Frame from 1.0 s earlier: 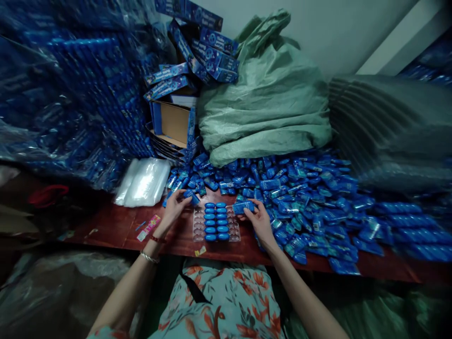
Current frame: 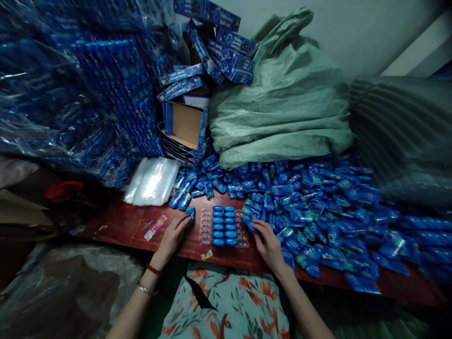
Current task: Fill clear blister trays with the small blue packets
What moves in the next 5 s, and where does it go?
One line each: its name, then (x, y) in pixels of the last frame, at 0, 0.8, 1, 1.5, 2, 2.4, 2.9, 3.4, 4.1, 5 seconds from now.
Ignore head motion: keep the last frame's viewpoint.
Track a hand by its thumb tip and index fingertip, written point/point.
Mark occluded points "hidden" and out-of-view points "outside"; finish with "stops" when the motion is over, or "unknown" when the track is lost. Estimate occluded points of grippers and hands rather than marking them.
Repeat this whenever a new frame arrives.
small blue packet: (190, 215) (205, 210) stops
small blue packet: (249, 223) (242, 225) (241, 225) (241, 214) stops
small blue packet: hidden hidden hidden hidden hidden (183, 200) (187, 230) (204, 219) (207, 215) (205, 214)
small blue packet: hidden hidden hidden hidden hidden (205, 191) (257, 208) (244, 221) (241, 216) (241, 218)
left hand: (184, 225)/(191, 218) (200, 213)/(207, 211) (201, 211)/(208, 211) (201, 213)/(211, 211) (199, 211)/(206, 201) (186, 203)/(186, 196) (183, 231)/(185, 227) (197, 225)/(205, 219) (199, 217)/(207, 208) (178, 222)/(177, 215)
right hand: (257, 232)/(250, 225) (253, 232)/(242, 222) (253, 233)/(240, 222) (249, 217)/(239, 210) (242, 213)/(233, 204) (206, 190)/(206, 183) (257, 210)/(256, 201) (255, 227)/(243, 220) (246, 222)/(237, 214) (267, 234)/(263, 229)

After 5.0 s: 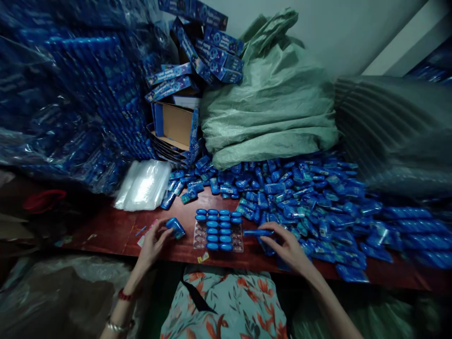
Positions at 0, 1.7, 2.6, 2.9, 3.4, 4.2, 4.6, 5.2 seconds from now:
small blue packet: (175, 228) (199, 224) stops
small blue packet: (257, 233) (236, 223) stops
small blue packet: hidden hidden (195, 236) (201, 232) (200, 229) (200, 233) stops
small blue packet: hidden hidden (239, 188) (247, 237) (234, 229) stops
small blue packet: hidden hidden hidden hidden hidden (176, 220) (191, 248) (201, 237)
small blue packet: hidden hidden hidden hidden hidden (243, 212) (252, 232) (238, 233)
right hand: (261, 234)/(257, 228) (214, 186)/(212, 186) (249, 194)/(243, 185) (259, 241)/(249, 231) (237, 237)/(229, 233) (249, 216)/(245, 210) (262, 236)/(258, 227) (244, 236)/(231, 233)

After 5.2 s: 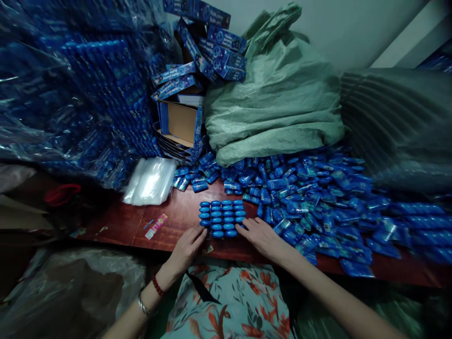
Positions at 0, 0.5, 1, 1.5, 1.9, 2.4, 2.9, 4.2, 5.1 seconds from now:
small blue packet: hidden hidden (195, 178) (190, 193) (174, 230) (200, 240) (202, 232) stops
small blue packet: hidden hidden hidden (261, 233) (257, 241) (251, 239) (259, 235) (242, 233) (239, 227)
left hand: (201, 241)/(210, 230) (195, 225)/(202, 215) (200, 188)/(204, 183) (189, 197)/(191, 191) (173, 232)/(171, 228) (190, 248)/(197, 238) (196, 241)/(207, 235) (194, 238)/(206, 230) (198, 237)/(206, 228)
right hand: (248, 229)/(235, 226) (253, 218)/(246, 207) (247, 198)/(241, 195) (269, 229)/(268, 224) (255, 239)/(254, 226) (248, 250)/(243, 237) (268, 230)/(259, 224) (256, 240)/(246, 231) (246, 233)/(233, 227)

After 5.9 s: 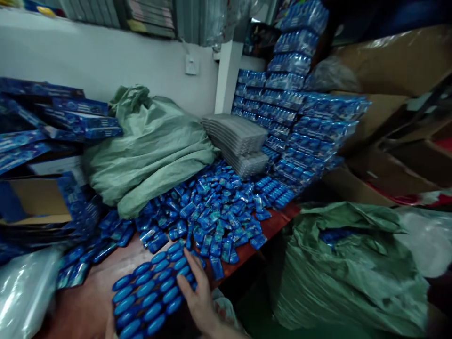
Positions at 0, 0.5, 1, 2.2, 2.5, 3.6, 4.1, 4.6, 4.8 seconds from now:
clear blister tray: (152, 292) (288, 195) (280, 186) stops
right hand: (184, 275)/(188, 250) (303, 202)/(310, 202) (295, 191)/(304, 192) (150, 255)/(145, 246) (153, 261)/(145, 254) (249, 149)/(251, 134) (254, 148)/(255, 135) (253, 145)/(252, 132) (257, 147)/(253, 132)

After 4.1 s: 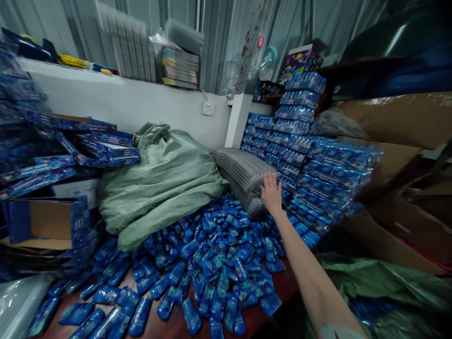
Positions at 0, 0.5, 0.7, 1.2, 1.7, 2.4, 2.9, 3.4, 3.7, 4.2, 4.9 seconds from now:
clear blister tray: hidden hidden hidden (263, 182) (266, 203) outside outside outside outside outside outside
small blue packet: hidden hidden hidden hidden hidden hidden (113, 308) outside outside outside outside
right hand: (263, 187)/(265, 174) (263, 184)/(261, 170) (267, 186)/(263, 170) (268, 187)/(263, 180) (277, 209)/(280, 197) outside (139, 317)/(127, 320) outside/(158, 323) outside/(149, 329) outside outside

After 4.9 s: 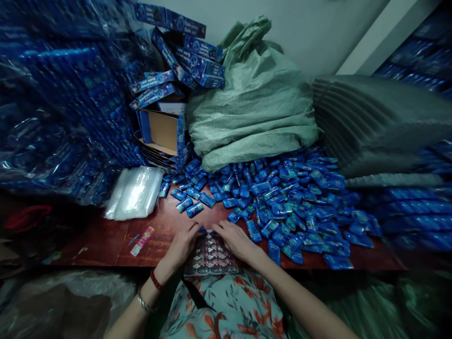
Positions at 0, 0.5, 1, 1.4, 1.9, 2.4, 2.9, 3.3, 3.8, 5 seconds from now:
clear blister tray: (211, 255) (210, 247) (210, 247) (210, 247) (210, 247) (210, 247) (210, 247) (210, 247) (210, 247) (212, 233)
small blue packet: (202, 230) (207, 227) (203, 224) (203, 224) (203, 224) (203, 224) (203, 224) (203, 224) (203, 224) (208, 212)
small blue packet: (211, 231) (214, 227) (215, 224) (215, 224) (215, 224) (215, 224) (215, 224) (215, 224) (215, 224) (218, 217)
small blue packet: (194, 210) (194, 210) (195, 210) (197, 235) (207, 231) (206, 228) (204, 225) (203, 223) (203, 223) (207, 218)
small blue packet: hidden hidden (235, 215) (226, 236) (219, 230) (220, 230) (218, 227) (215, 225) (215, 225) (218, 223)
small blue packet: hidden hidden (184, 205) (184, 205) (184, 205) (184, 205) (184, 205) (184, 205) (181, 204) (207, 227)
small blue packet: hidden hidden hidden hidden hidden hidden hidden (219, 198) (217, 192) (215, 231)
left hand: (198, 234)/(206, 231) (203, 231)/(210, 222) (194, 214)/(195, 208) (193, 240)/(194, 231) (200, 243)/(210, 235) (203, 237)/(210, 228) (205, 233)/(210, 225) (191, 221)/(194, 210) (182, 211)/(183, 201) (198, 235)/(208, 229)
right hand: (224, 234)/(212, 229) (219, 227)/(213, 221) (237, 218)/(229, 212) (232, 242)/(226, 232) (222, 234)/(212, 229) (226, 235)/(211, 224) (223, 233)/(209, 222) (221, 215)/(216, 205) (218, 197)/(215, 190) (223, 234)/(216, 231)

